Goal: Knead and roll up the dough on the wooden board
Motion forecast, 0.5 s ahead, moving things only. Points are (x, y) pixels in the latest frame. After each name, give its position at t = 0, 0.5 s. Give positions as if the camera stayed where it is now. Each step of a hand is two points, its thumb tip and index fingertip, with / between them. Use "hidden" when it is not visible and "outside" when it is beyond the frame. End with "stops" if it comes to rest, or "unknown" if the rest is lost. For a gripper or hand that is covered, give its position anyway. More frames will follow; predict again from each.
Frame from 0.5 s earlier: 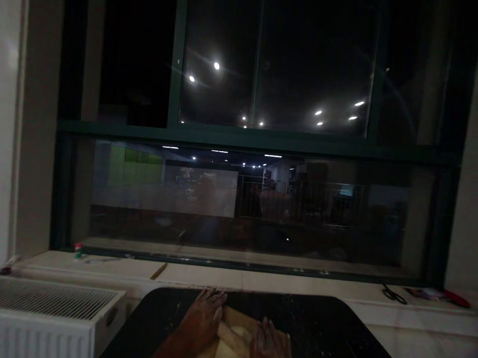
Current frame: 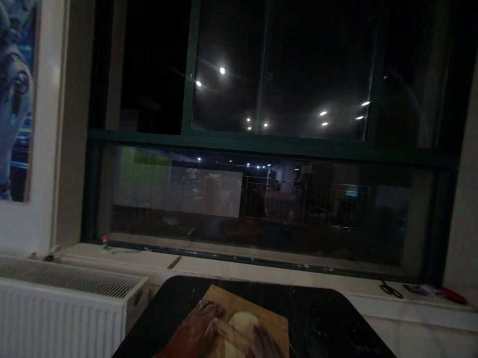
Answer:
wooden rolling pin: (233, 335) (245, 321)
left hand: (215, 322)/(225, 309) (234, 294)/(242, 286)

